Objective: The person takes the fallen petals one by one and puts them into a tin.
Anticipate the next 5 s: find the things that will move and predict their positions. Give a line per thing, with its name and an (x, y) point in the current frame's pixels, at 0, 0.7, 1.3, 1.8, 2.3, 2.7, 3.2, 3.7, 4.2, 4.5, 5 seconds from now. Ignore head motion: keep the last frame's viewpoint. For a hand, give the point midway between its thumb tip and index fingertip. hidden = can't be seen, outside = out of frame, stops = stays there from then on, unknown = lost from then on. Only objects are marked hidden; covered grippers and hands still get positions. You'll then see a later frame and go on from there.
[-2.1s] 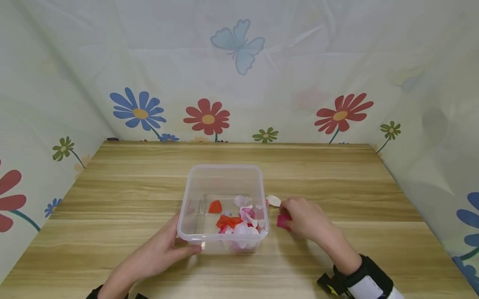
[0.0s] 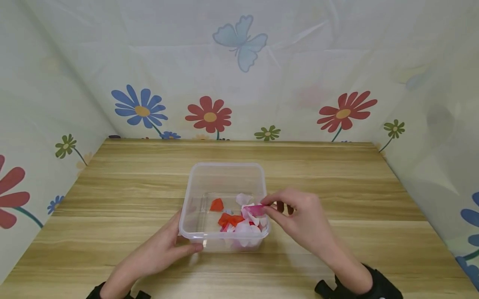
magenta petal: (257, 210) (254, 228) (254, 228) (254, 228) (254, 228) (254, 228) (254, 228) (254, 228) hidden hidden hidden
bright pink petal: (294, 221) (294, 221) (294, 221) (294, 221) (293, 217) (291, 201) (276, 188) (256, 209) hidden hidden hidden
right hand: (265, 207) (285, 200) (296, 215) (297, 216) (296, 210) (296, 199) (285, 192) (266, 208) (282, 195) (289, 201) (292, 211)

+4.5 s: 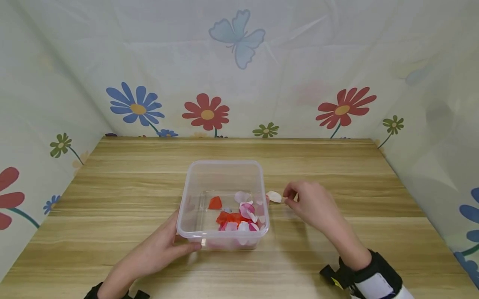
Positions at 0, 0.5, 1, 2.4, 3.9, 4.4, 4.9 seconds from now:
pale pink petal: (289, 213) (288, 212) (288, 218) (256, 210) hidden hidden hidden
pale pink petal: hidden hidden hidden hidden (307, 217) (303, 209) (297, 204)
right hand: (287, 199) (291, 209) (295, 212) (261, 210) (309, 216) (304, 207) (296, 195)

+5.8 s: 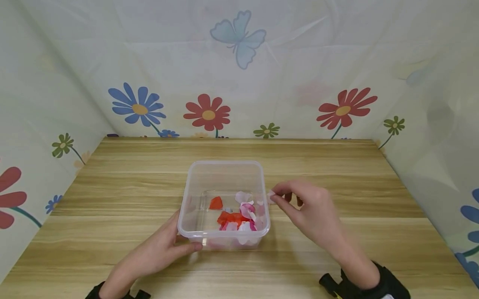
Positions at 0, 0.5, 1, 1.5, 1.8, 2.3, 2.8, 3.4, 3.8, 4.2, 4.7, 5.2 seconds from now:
pale pink petal: (271, 197) (253, 213) (250, 213) (247, 216) stops
pale pink petal: hidden hidden hidden hidden (301, 215) (301, 215) (300, 215) (299, 215) (300, 214) (298, 208) (291, 203) (285, 194)
right hand: (275, 196) (259, 214) (260, 212) (282, 192) (290, 186) (298, 201) (303, 210) (304, 211) (303, 210) (301, 202) (294, 199) (288, 190)

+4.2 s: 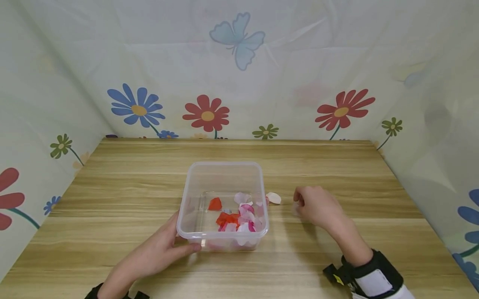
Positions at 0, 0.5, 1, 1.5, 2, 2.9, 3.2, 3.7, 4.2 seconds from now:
pale pink petal: (296, 208) (290, 204) (284, 195) (271, 193) (263, 199) (253, 209) (249, 217) stops
right hand: (300, 203) (293, 199) (287, 191) (278, 193) (271, 198) (259, 210) (263, 205) (275, 191) (280, 194)

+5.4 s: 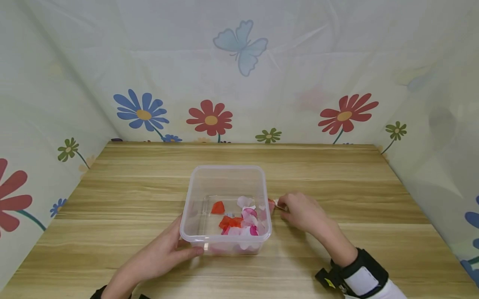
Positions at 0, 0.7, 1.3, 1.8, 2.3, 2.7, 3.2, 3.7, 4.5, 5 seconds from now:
cream white petal: (278, 203) (285, 208) hidden hidden hidden (295, 196) (287, 192) (278, 188) (259, 200) (251, 211)
red-orange petal: (272, 203) (278, 207) (285, 207) (294, 205) (289, 205) stops
right hand: (283, 210) (291, 211) (297, 207) (302, 203) (303, 199) (297, 196) (291, 193) (285, 193) (270, 206) (260, 216)

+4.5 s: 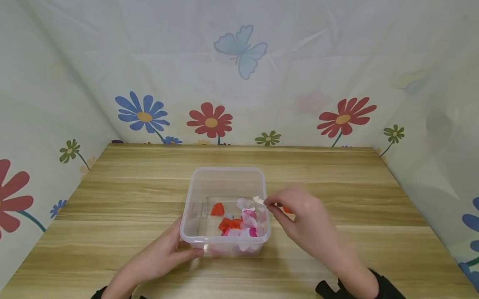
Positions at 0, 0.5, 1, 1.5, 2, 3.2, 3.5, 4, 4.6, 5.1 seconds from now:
cream white petal: (259, 201) (251, 212) (241, 227) stops
red-orange petal: (287, 209) (287, 209) (287, 209) (287, 209) (287, 209) (291, 208) (293, 210) (291, 215) (288, 204) (283, 197)
right hand: (269, 207) (260, 217) (260, 217) (276, 200) (288, 196) (292, 209) (293, 213) (296, 214) (293, 204) (288, 200)

